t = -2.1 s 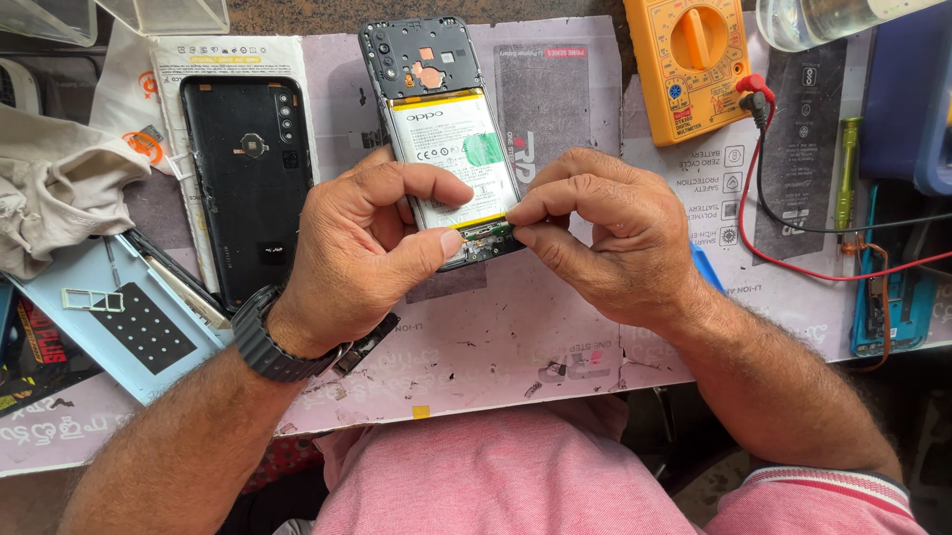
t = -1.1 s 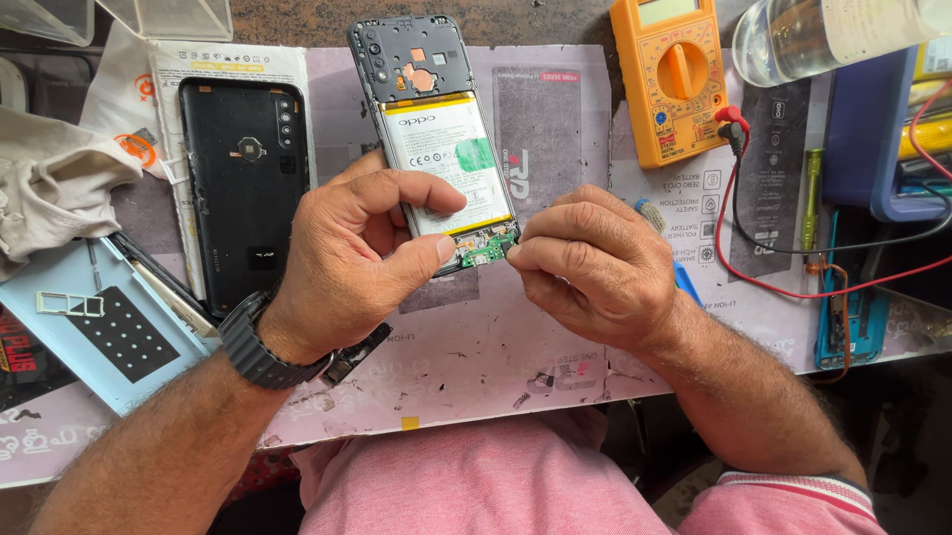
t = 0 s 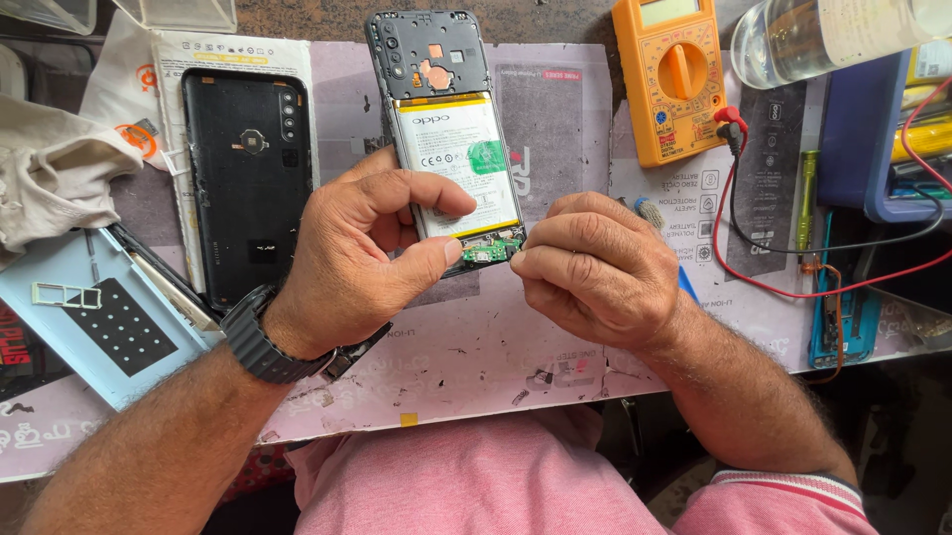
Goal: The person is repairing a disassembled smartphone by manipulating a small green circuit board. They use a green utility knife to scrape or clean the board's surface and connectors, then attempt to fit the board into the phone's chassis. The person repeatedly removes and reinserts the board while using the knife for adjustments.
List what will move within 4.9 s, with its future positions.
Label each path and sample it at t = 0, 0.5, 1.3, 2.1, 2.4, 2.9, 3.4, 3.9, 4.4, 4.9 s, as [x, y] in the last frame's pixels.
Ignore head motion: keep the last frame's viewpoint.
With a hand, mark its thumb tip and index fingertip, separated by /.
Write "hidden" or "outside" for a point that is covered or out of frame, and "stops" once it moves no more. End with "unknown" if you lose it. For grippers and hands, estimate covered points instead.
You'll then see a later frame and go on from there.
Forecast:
opened smartphone with exposed battery: [446, 143] [446, 143] [454, 159] [458, 162] [460, 162] [456, 159] [460, 163] [468, 166] [466, 166] [450, 181]
left hand: [457, 247]/[468, 210] [457, 247]/[468, 210] [454, 246]/[470, 206] [442, 230]/[470, 206] [440, 233]/[470, 209] [440, 233]/[470, 210] [449, 240]/[472, 203] [456, 266]/[480, 179] [462, 294]/[480, 186] [459, 319]/[454, 226]
right hand: [514, 258]/[524, 254] [512, 260]/[524, 256] [516, 245]/[511, 233] [517, 253]/[512, 242] [517, 259]/[509, 250] [514, 266]/[502, 259] [520, 258]/[517, 243] [537, 246]/[529, 235] [547, 245]/[536, 232] [539, 263]/[535, 253]

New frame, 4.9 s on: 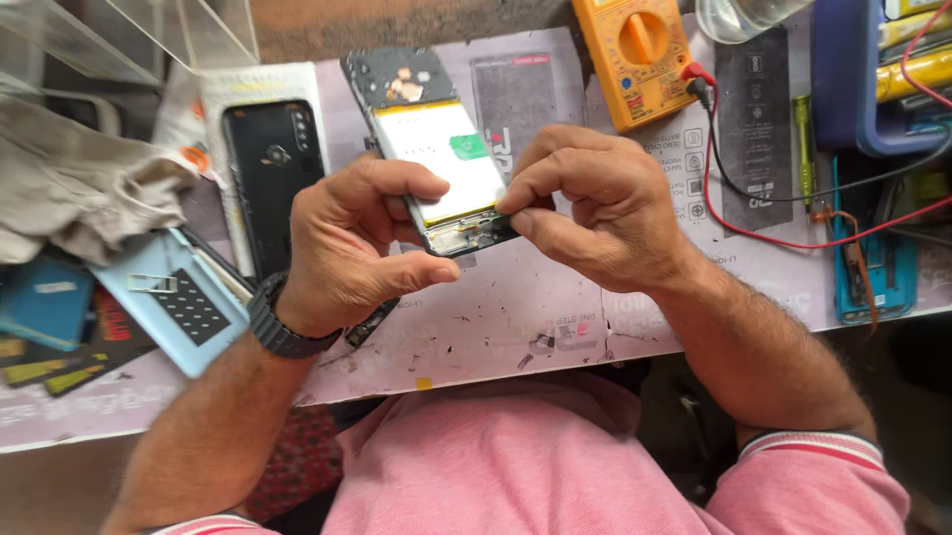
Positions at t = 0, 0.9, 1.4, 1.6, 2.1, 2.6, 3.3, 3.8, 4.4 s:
opened smartphone with exposed battery: [428, 150] [393, 294] [382, 309] [380, 307] stops
small green circuit board: [482, 224] [455, 353] [448, 367] [446, 365] [448, 374] [449, 377] [444, 370] stops
left hand: [449, 272]/[438, 190] [417, 417]/[394, 322] [404, 434]/[378, 334] [402, 432]/[373, 333] [402, 442]/[375, 343] [405, 442]/[379, 340] [400, 429]/[371, 336] [403, 424]/[370, 332] [401, 421]/[371, 331]
right hand: [520, 218]/[511, 207] [492, 342]/[474, 333] [485, 366]/[473, 354] [484, 360]/[471, 348] [484, 365]/[472, 355] [482, 367]/[473, 356] [477, 365]/[471, 351] stops

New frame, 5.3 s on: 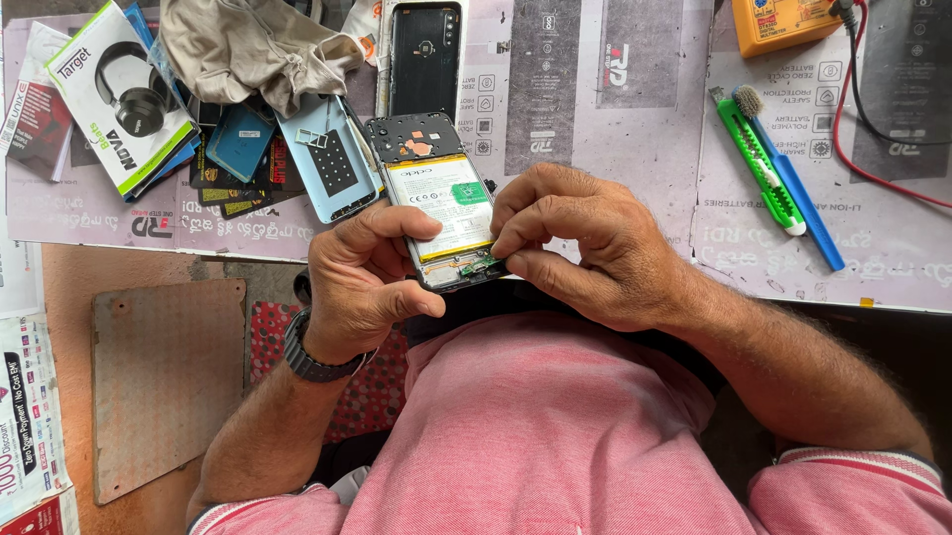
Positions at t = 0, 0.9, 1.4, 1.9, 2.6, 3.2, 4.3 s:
right hand: [511, 267]/[506, 253] [517, 268]/[506, 253] [517, 269]/[509, 253] [513, 266]/[509, 255] [515, 253]/[512, 245] [511, 243]/[506, 246] [516, 262]/[510, 248]

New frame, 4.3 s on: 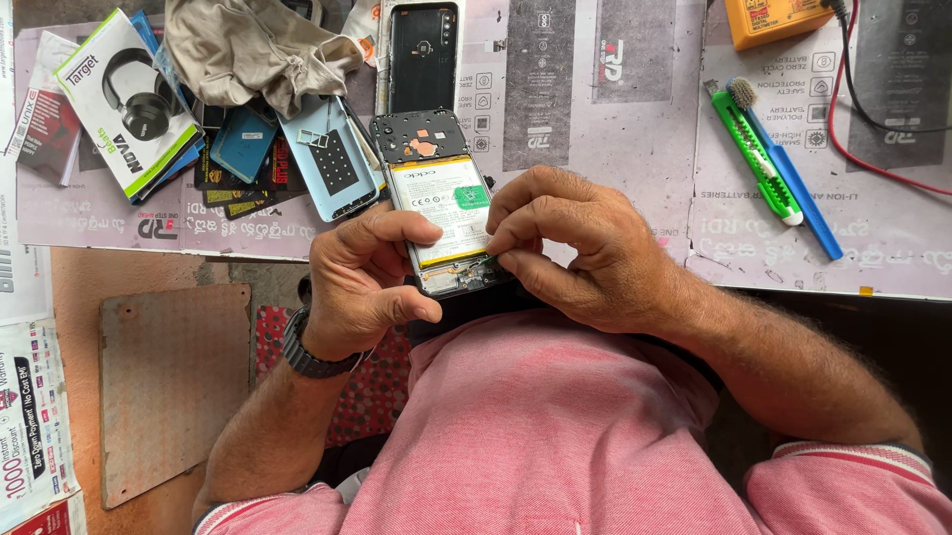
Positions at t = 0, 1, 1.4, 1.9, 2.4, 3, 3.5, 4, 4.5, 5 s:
opened smartphone with exposed battery: [442, 204] [464, 198] [472, 187] [477, 185] [482, 189] [508, 196] [520, 174] [546, 167] stops
small green circuit board: [478, 260] [493, 260] [501, 248] [511, 227] [513, 218] [538, 199] [558, 218] [560, 218] [554, 225] [533, 218]
left hand: [431, 309]/[432, 230] [444, 313]/[451, 230] [451, 295]/[456, 216] [446, 293]/[455, 211] [463, 289]/[470, 203] [487, 287]/[496, 223] [516, 271]/[526, 221] [522, 243]/[531, 208] [530, 215]/[533, 229] [511, 211]/[514, 225]
right hand: [508, 261]/[502, 247] [524, 258]/[520, 243] [534, 242]/[529, 234] [538, 220]/[526, 220] [544, 209]/[530, 213] [567, 200]/[557, 195] [586, 225]/[578, 211] [591, 222]/[580, 207] [580, 227]/[583, 201] [557, 270]/[554, 241]

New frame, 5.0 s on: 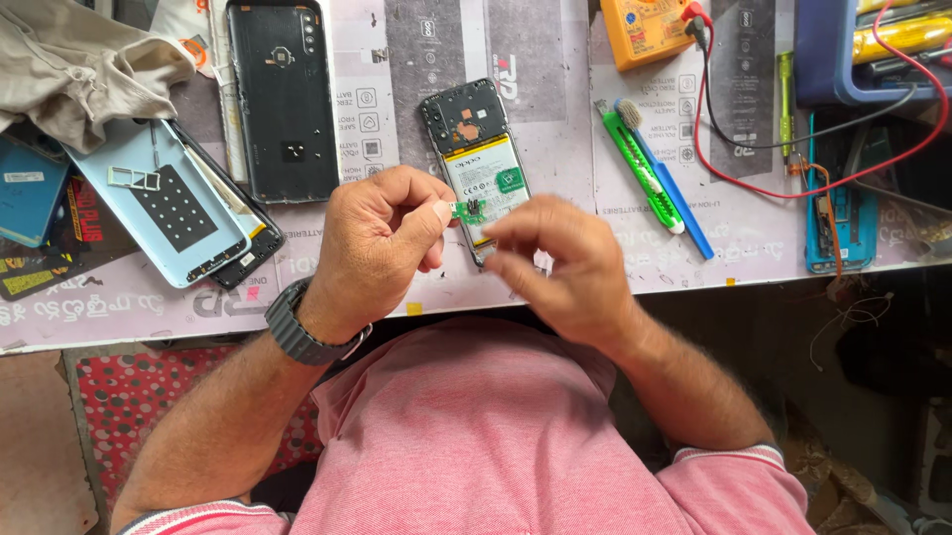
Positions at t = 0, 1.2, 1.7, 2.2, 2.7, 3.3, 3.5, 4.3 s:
small green circuit board: [469, 211] [454, 195] [442, 182] [423, 159] [452, 190] [486, 194] [501, 186] [539, 79]
green utility knife: [640, 168] [640, 168] [654, 159] [649, 169] [622, 193] [628, 308] [584, 281] [655, 175]
left hand: [446, 205]/[448, 219] [422, 191]/[434, 200] [412, 185]/[409, 208] [386, 170]/[390, 188] [415, 196]/[427, 211] [451, 197]/[464, 205] [467, 189]/[482, 194] [499, 82]/[516, 101]
right hand: [492, 261]/[491, 232] [487, 240]/[487, 219] [674, 195]/[687, 173] [657, 187]/[667, 175] [620, 200]/[625, 177] [570, 311]/[569, 249] [549, 259]/[554, 226] [606, 152]/[618, 100]

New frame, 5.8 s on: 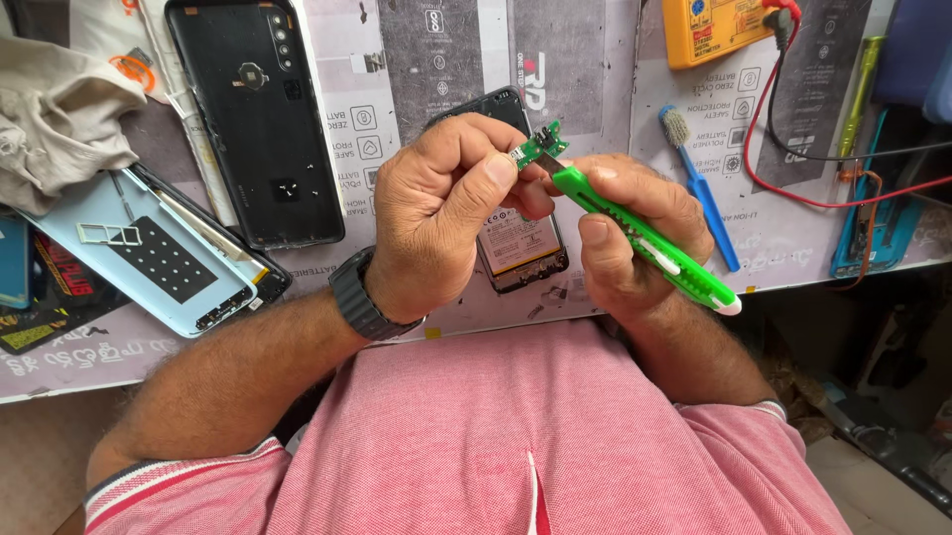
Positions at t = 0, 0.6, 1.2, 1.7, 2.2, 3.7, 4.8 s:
small green circuit board: [538, 146] [534, 140] [532, 139] [534, 139] [535, 139] [530, 139] [514, 304]
green utility knife: [644, 238] [640, 230] [640, 225] [640, 228] [639, 232] [649, 238] [607, 313]
left hand: [498, 155]/[519, 172] [495, 148]/[517, 161] [489, 143]/[512, 159] [489, 144]/[511, 158] [494, 143]/[507, 162] [483, 138]/[499, 154] [482, 322]/[490, 318]
right hand: [594, 218]/[605, 171] [588, 209]/[599, 166] [586, 196]/[594, 158] [588, 203]/[595, 165] [586, 209]/[594, 167] [602, 178]/[623, 164] [515, 319]/[521, 306]

